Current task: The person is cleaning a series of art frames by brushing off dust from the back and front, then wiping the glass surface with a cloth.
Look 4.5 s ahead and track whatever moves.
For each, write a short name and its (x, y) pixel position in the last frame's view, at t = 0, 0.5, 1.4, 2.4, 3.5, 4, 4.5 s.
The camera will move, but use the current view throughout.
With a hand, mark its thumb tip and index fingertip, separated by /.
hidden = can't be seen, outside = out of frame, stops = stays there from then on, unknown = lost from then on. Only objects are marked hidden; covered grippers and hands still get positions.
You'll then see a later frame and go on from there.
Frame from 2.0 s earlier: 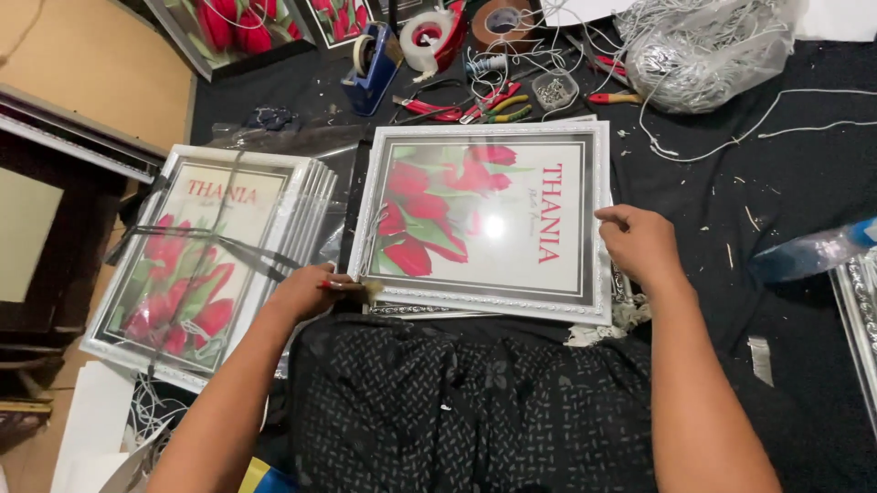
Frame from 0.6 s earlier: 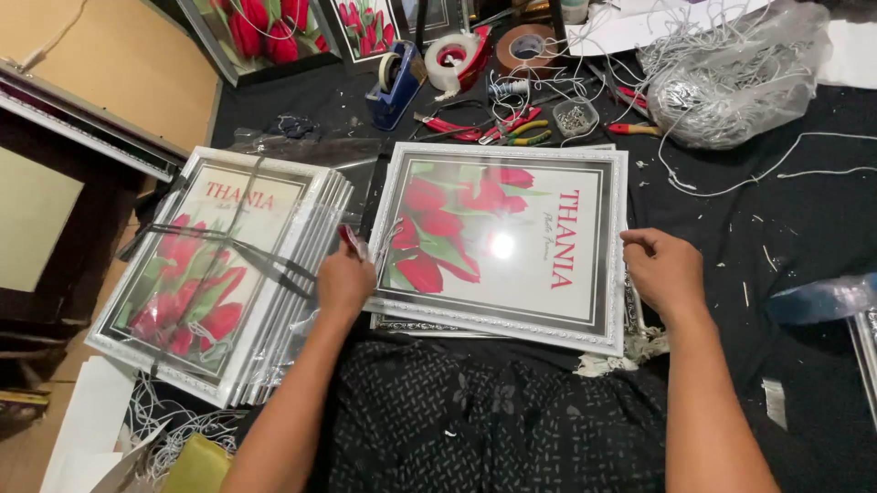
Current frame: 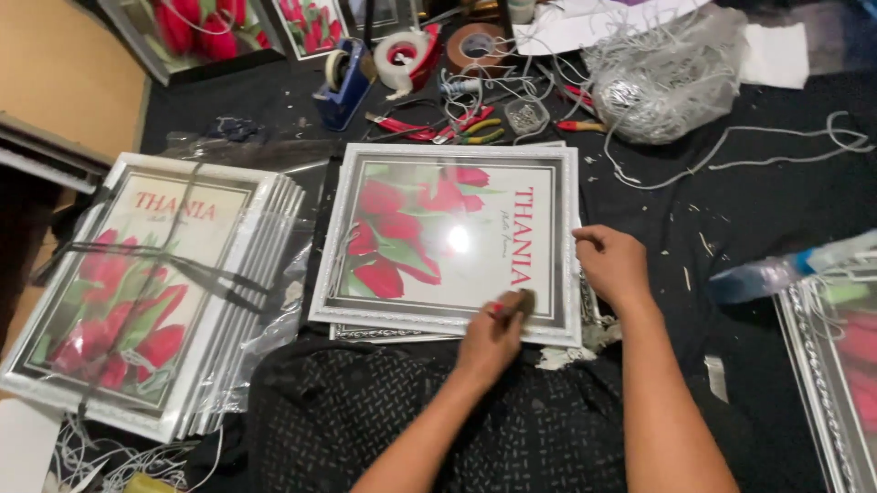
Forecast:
wooden paintbrush with red-tipped handle: (510, 308) (423, 287) (341, 318) (457, 275) (439, 253) (377, 241) (522, 249)
left hand: (521, 312)/(523, 295) (433, 291)/(449, 272) (324, 320)/(339, 316) (471, 284)/(460, 271) (454, 258)/(440, 252) (398, 239)/(388, 229) (532, 255)/(525, 234)
right hand: (587, 246)/(574, 234) (591, 240)/(577, 228) (594, 245)/(581, 235) (586, 238)/(572, 231) (581, 241)/(569, 232) (570, 239)/(562, 230) (576, 234)/(566, 226)

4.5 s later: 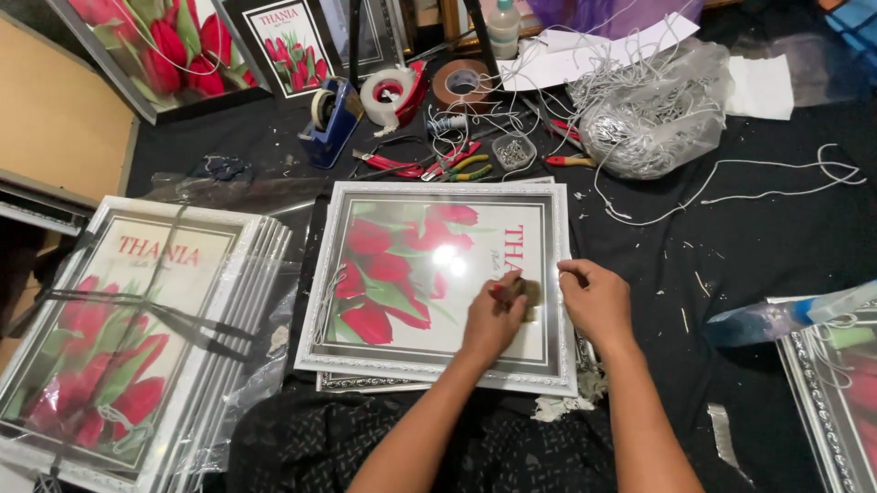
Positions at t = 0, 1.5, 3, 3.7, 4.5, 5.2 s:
wooden paintbrush with red-tipped handle: (514, 292) (396, 314) (549, 326) (329, 270) (319, 257) (387, 172)
left hand: (524, 299)/(517, 275) (406, 333)/(407, 310) (571, 327)/(556, 297) (326, 268)/(321, 247) (332, 268)/(312, 262) (409, 138)/(393, 162)
right hand: (568, 280)/(558, 270) (393, 342)/(406, 308) (601, 217)/(599, 200) (607, 217)/(599, 208) (576, 231)/(572, 225) (591, 214)/(582, 207)

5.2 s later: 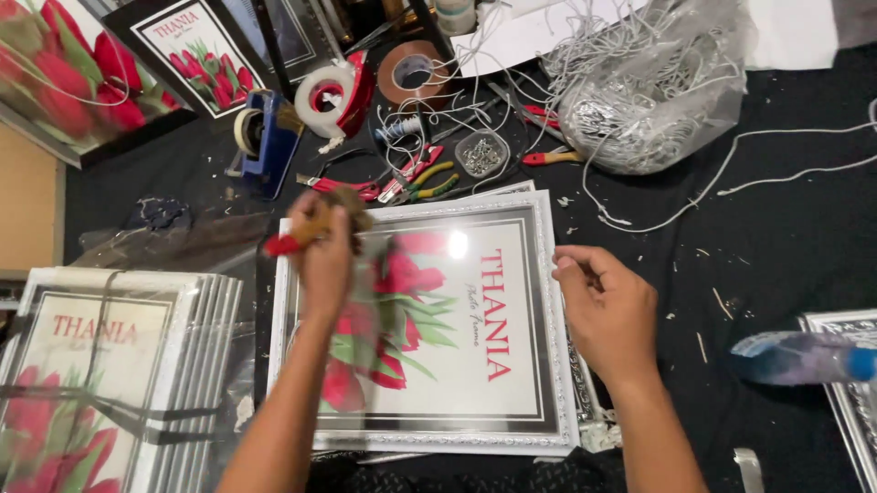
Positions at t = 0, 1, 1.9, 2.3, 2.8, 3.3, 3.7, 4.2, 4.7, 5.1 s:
wooden paintbrush with red-tipped handle: (317, 225) (310, 314) (285, 299) (423, 282) (395, 274) (376, 267) (534, 250) (565, 392) (543, 174) (503, 203)
left hand: (333, 183)/(326, 206) (310, 306)/(299, 282) (304, 298)/(291, 283) (446, 282)/(433, 255) (404, 275)/(390, 252) (404, 261)/(387, 244) (536, 274)/(533, 220) (576, 415)/(593, 395) (553, 190)/(532, 175) (523, 199)/(507, 181)
right hand: (569, 266)/(557, 254) (613, 264)/(597, 251) (611, 265)/(596, 254) (613, 264)/(596, 254) (603, 266)/(588, 256) (614, 262)/(597, 251) (633, 260)/(619, 249) (674, 249)/(650, 238) (682, 247)/(664, 235) (669, 253)/(656, 240)

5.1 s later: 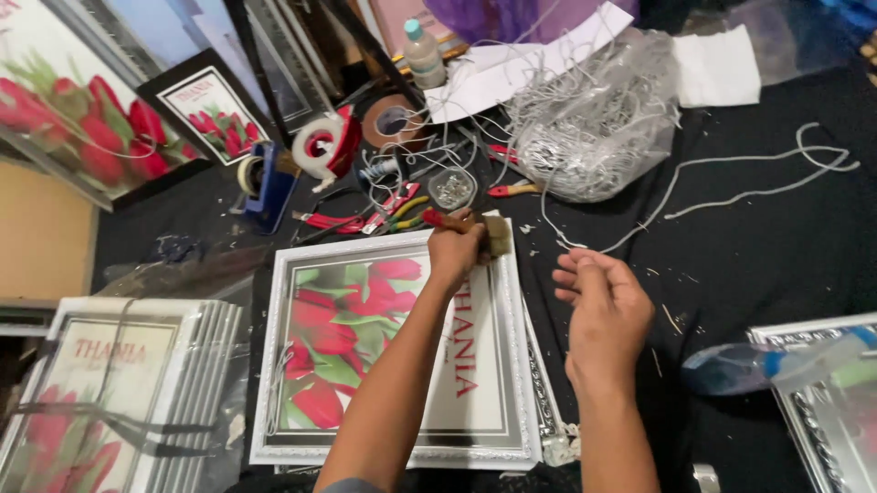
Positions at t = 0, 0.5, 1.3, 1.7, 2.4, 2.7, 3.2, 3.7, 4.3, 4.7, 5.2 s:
wooden paintbrush with red-tipped handle: (469, 230) (291, 253) (303, 230) (266, 227) (418, 223) (490, 335) (496, 271) (447, 251) (256, 249) (260, 344) (259, 367)
left hand: (485, 226)/(472, 211) (297, 254)/(294, 242) (315, 231)/(314, 213) (276, 228)/(272, 215) (427, 226)/(420, 205) (510, 350)/(512, 343) (507, 284)/(504, 260) (459, 249)/(448, 229) (268, 243)/(258, 230) (277, 347)/(288, 324) (269, 382)/(266, 374)
right hand: (584, 265)/(575, 254) (578, 268)/(564, 262) (556, 269)/(544, 264) (557, 272)/(544, 266) (560, 273)/(550, 262) (591, 268)/(581, 256) (593, 267)/(581, 257) (589, 268)/(579, 257) (585, 269)/(573, 262) (575, 269)/(562, 264) (568, 276)/(557, 270)

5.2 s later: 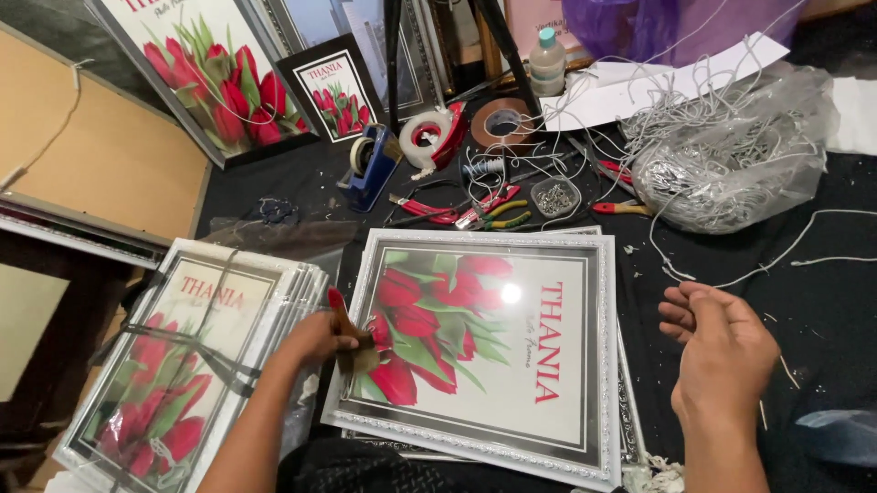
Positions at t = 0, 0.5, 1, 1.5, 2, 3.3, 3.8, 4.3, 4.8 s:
wooden paintbrush with red-tipped handle: (348, 329) (380, 242) (472, 416) (564, 451) (416, 435) (344, 413) (343, 389) (330, 311) (366, 220)
left hand: (355, 344)/(352, 337) (389, 235)/(379, 245) (480, 422)/(476, 413) (367, 375)/(341, 355) (341, 338)/(343, 335) (322, 334)/(309, 329) (308, 337)/(311, 322) (235, 355)/(230, 345) (276, 326)/(277, 319)
right hand: (698, 296)/(685, 288) (656, 293)/(642, 288) (444, 458)/(443, 397) (555, 437)/(563, 427) (406, 445)/(410, 428) (332, 414)/(339, 398) (326, 388)/(333, 376) (328, 302)/(331, 304) (362, 216)/(364, 215)

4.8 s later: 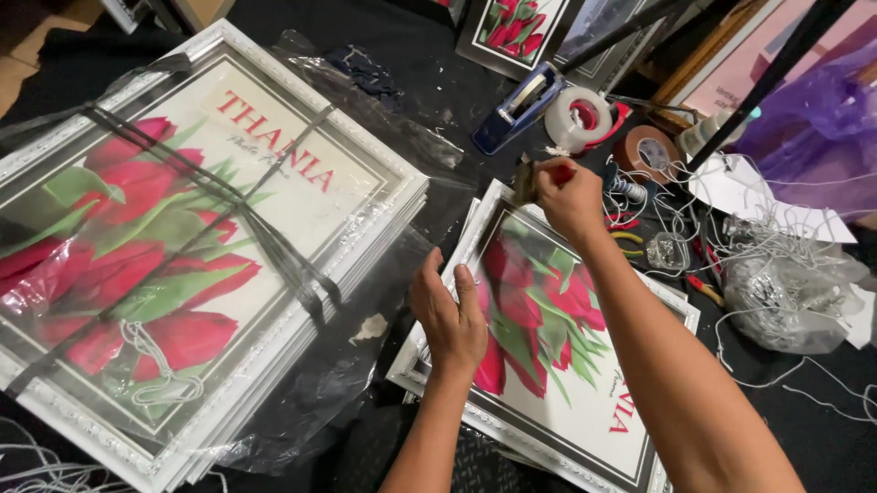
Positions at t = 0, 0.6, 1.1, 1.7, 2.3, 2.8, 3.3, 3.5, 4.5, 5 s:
wooden paintbrush with red-tipped handle: (541, 178) (724, 301) (544, 180) (523, 171) (616, 238) outside outside outside (558, 400) outside
left hand: (462, 269)/(438, 251) (507, 321)/(460, 284) (498, 314)/(453, 279) (499, 314)/(449, 278) (493, 309)/(442, 274) (479, 327)/(492, 293) outside/(621, 445) outside/(658, 492) (582, 417)/(573, 399) outside
right hand: (544, 173)/(539, 170) (728, 289)/(736, 310) (543, 168)/(538, 186) (525, 162)/(522, 175) (615, 230)/(612, 226) outside/(621, 478) outside outside/(764, 459) (743, 438)/(724, 428) (763, 449)/(744, 434)

